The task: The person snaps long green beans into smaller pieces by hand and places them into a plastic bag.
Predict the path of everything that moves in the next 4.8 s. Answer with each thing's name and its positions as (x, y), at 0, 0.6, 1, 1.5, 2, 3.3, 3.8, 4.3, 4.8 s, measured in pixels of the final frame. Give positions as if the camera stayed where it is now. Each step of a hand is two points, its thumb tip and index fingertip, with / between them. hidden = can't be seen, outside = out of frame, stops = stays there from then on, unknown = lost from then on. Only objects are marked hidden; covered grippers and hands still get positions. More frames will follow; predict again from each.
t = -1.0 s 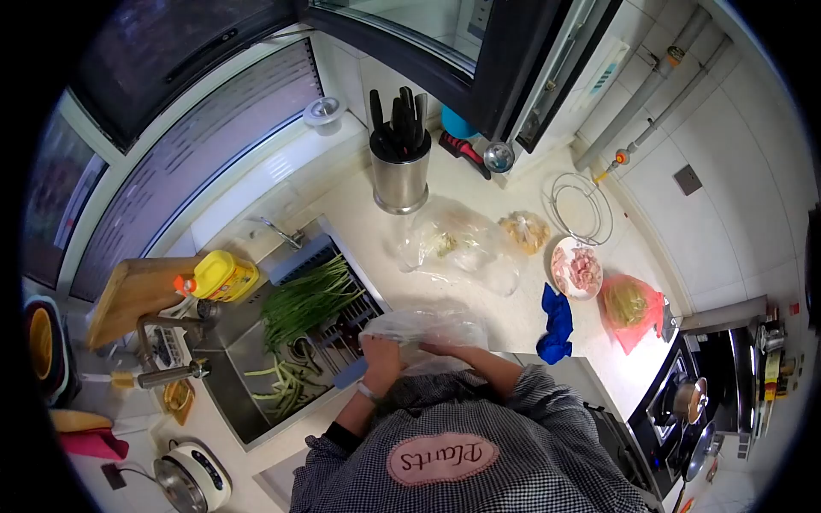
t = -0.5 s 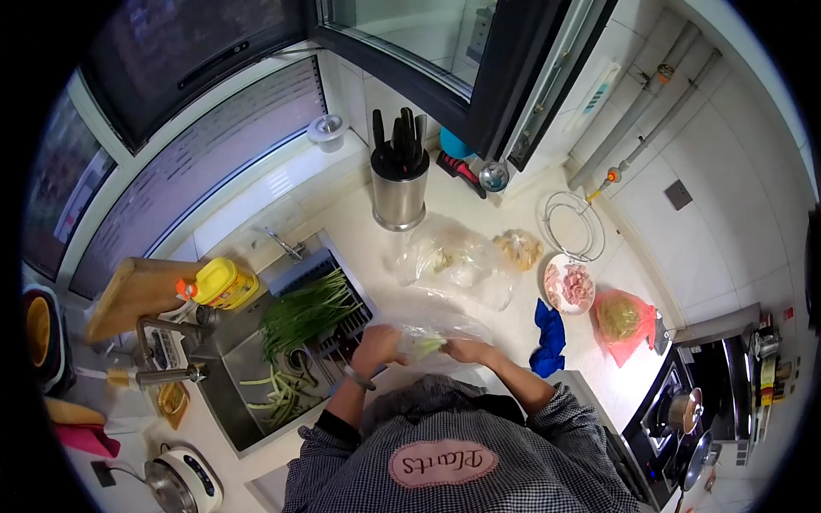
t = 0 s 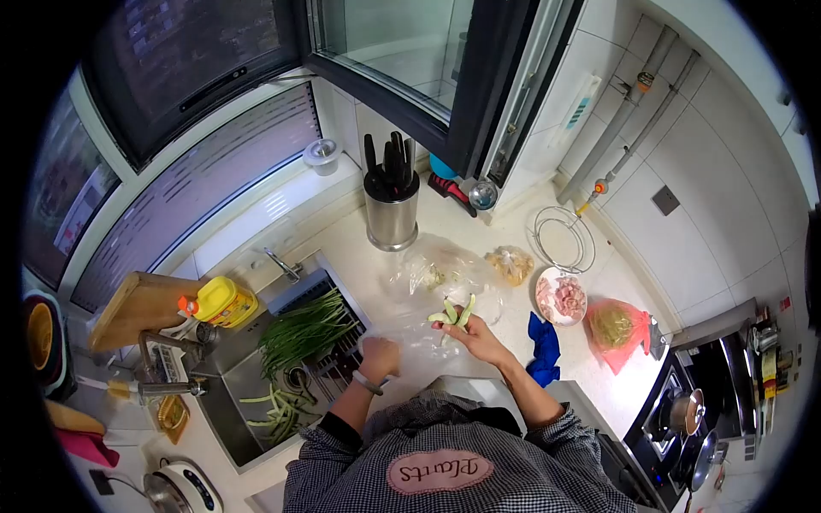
bunch of long pale green beans: (453, 315) (474, 303) (444, 312) (404, 342) (367, 352) (378, 337) (364, 328) (366, 328) (331, 316)
clear plastic bag: (416, 349) (420, 356) (422, 374) stops
left hand: (400, 377)/(394, 358) (418, 385)/(409, 371) (448, 327)/(447, 304) (427, 345)/(425, 325) (428, 354)/(426, 338) (370, 293)/(375, 287) (325, 275)/(334, 267) (318, 277)/(330, 268) (332, 299)/(322, 293)
right hand: (444, 330)/(435, 323) (495, 292)/(488, 289) (426, 341)/(422, 341) (453, 332)/(444, 320) (460, 345)/(449, 329) (436, 342)/(424, 335) (534, 328)/(533, 330) (463, 353)/(455, 361) (485, 330)/(487, 325)

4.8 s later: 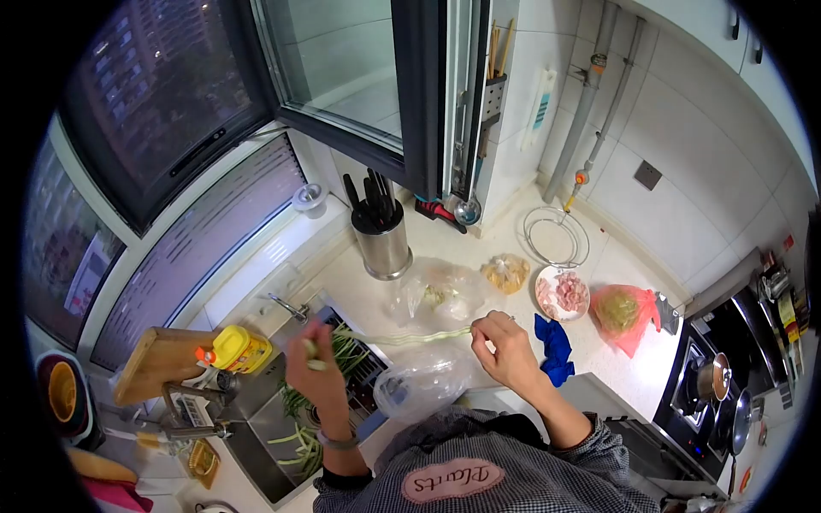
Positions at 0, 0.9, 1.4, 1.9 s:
bunch of long pale green beans: (331, 344) (376, 368) (392, 362) (297, 368)
left hand: (330, 329)/(320, 324) (427, 356)/(436, 335) (417, 343)/(417, 339) (233, 353)/(241, 332)
right hand: (476, 336)/(477, 331) (450, 348)/(450, 344) (445, 345)/(438, 353) (481, 332)/(471, 336)

